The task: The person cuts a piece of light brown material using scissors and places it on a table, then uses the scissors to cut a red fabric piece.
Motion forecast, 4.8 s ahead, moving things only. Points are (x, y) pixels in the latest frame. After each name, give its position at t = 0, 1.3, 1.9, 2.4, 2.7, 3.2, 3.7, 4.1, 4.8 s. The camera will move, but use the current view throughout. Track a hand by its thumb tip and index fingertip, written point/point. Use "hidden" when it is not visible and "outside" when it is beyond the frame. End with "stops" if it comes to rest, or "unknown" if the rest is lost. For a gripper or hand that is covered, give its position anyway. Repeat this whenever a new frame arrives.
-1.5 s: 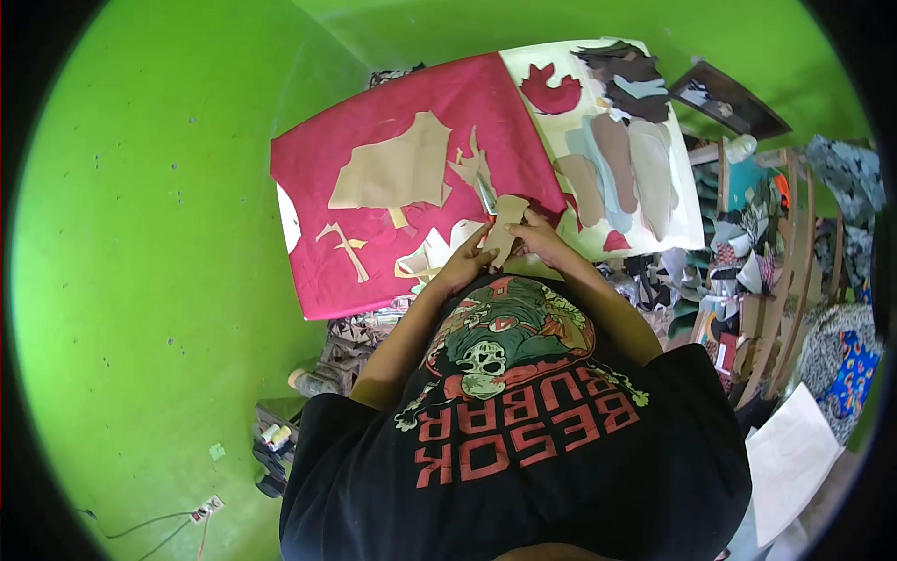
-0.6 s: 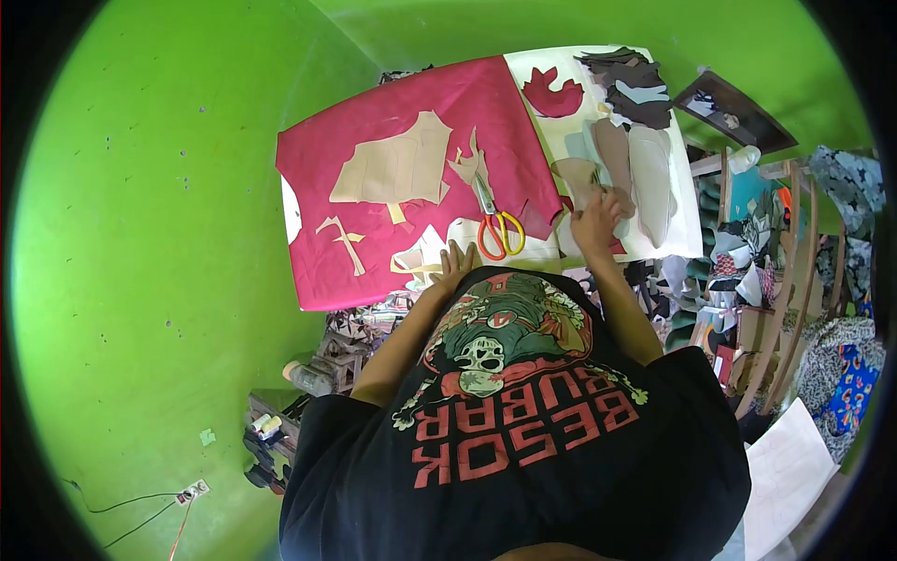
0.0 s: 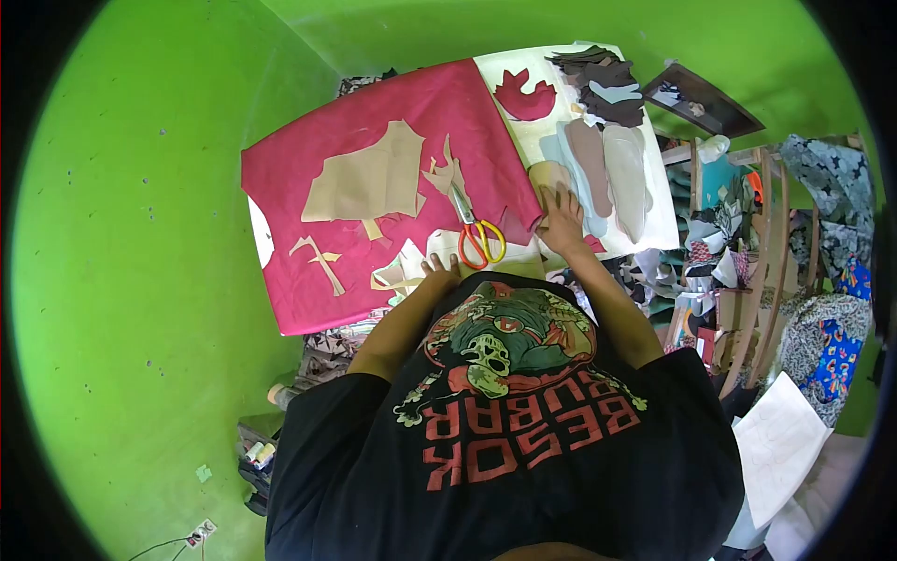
light brown insole-shaped piece: (554, 187) (562, 201) (577, 190) (557, 194) stops
left hand: (470, 265)/(469, 231) (464, 300)/(448, 257) (476, 305)/(447, 258) (477, 311)/(452, 266) (479, 303)/(455, 261) (455, 285)/(448, 256) (353, 282)/(344, 269) (316, 284)/(285, 286) (387, 272)/(378, 246)
right hand: (545, 224)/(545, 186) (554, 187)/(555, 180) (587, 172)/(574, 159) (566, 176)/(552, 156) (530, 272)/(507, 227) (527, 288)/(505, 228) (496, 259)/(502, 232) (469, 253)/(483, 222) (468, 250)/(484, 220)

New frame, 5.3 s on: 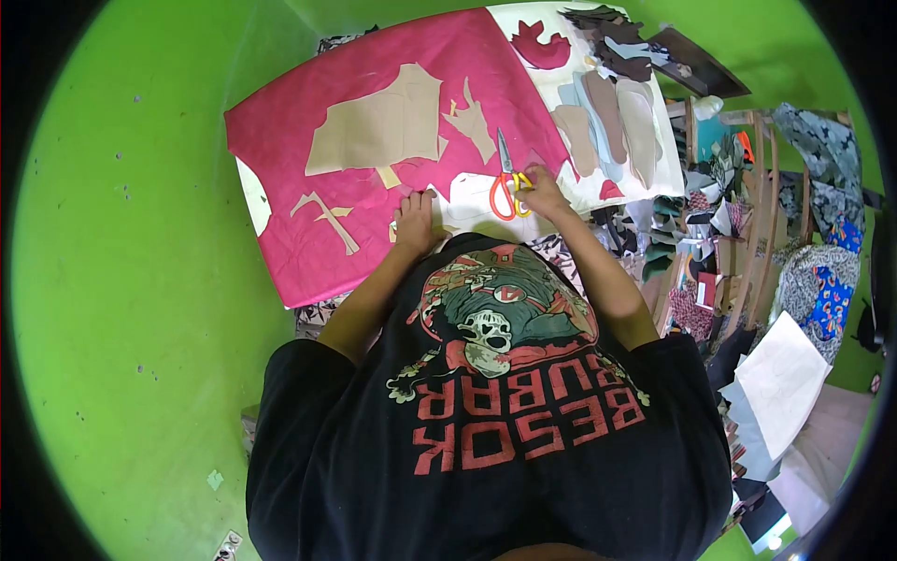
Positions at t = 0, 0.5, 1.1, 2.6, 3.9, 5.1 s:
orange and yellow scissors: (509, 180) (506, 180) (503, 177) (525, 207) (503, 194) (511, 191)
curved tan scrap strip: hidden (409, 231) hidden (337, 252) stops
left hand: (443, 233)/(432, 194) (394, 222)/(396, 203) (404, 231)/(401, 223) (433, 188)/(412, 157) (375, 276)/(361, 267) (345, 290)/(338, 294)
right hand: (517, 195)/(527, 175) (506, 200)/(518, 169) (504, 202)/(515, 166) (509, 209)/(528, 205) (486, 201)/(505, 186) (501, 196)/(506, 189)

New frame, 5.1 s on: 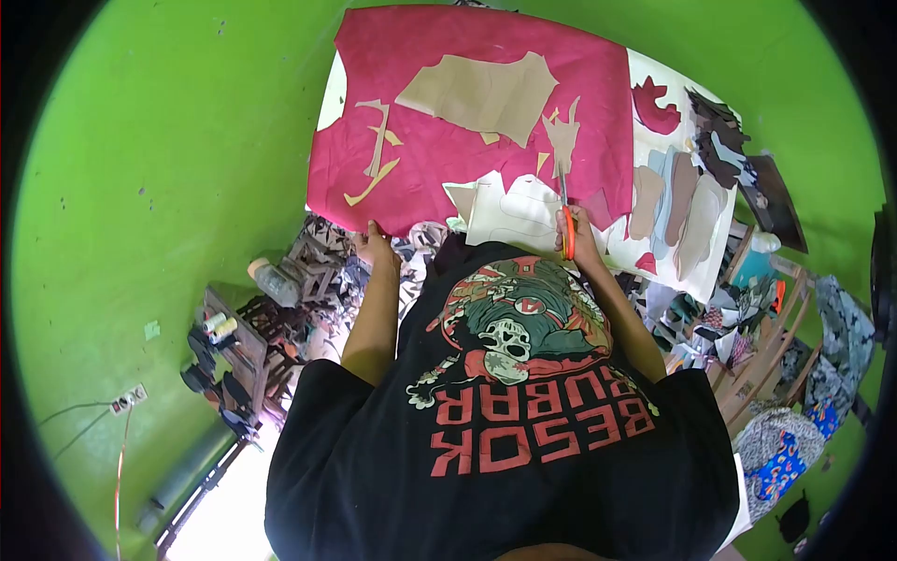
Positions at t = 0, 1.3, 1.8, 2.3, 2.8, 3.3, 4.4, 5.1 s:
orange and yellow scissors: (566, 215) (426, 268) (414, 258) (411, 255) (410, 251) (410, 247) (411, 237) (434, 271)
large red fabric sheet: (472, 119) (451, 132) (444, 136) (442, 135) (439, 136) (437, 136) (444, 137) (456, 131)
left hand: (370, 220)/(361, 220) (403, 225)/(403, 225) (404, 231)/(403, 231) (403, 229)/(405, 234) (404, 232)/(403, 235) (404, 233)/(402, 237) (405, 238)/(406, 240) (414, 231)/(426, 224)
right hand: (556, 213)/(563, 210) (416, 280)/(431, 270) (402, 269)/(417, 254) (398, 267)/(413, 253) (397, 261)/(411, 250) (397, 256)/(411, 248) (396, 240)/(412, 233) (423, 285)/(436, 273)

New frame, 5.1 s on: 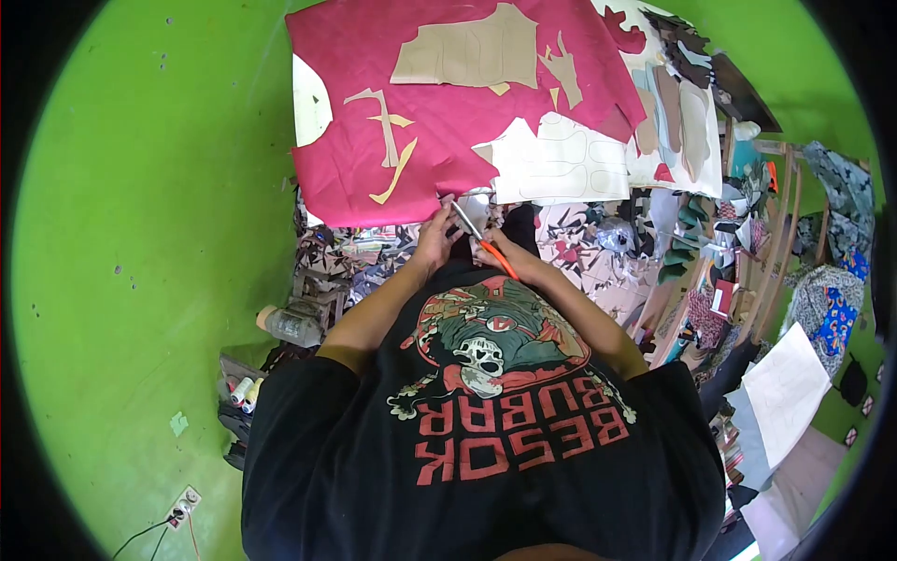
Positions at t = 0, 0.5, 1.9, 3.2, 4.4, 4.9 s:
orange and yellow scissors: (481, 238) (519, 230) (518, 172) (501, 145) stops
left hand: (446, 204)/(451, 196) (460, 206)/(444, 210) (448, 192)/(441, 185) (475, 165)/(486, 166) unknown
right hand: (477, 256)/(482, 242) (516, 233)/(515, 233) (508, 168)/(515, 177) (502, 151)/(506, 152) (505, 151)/(505, 152) (503, 153)/(500, 146)

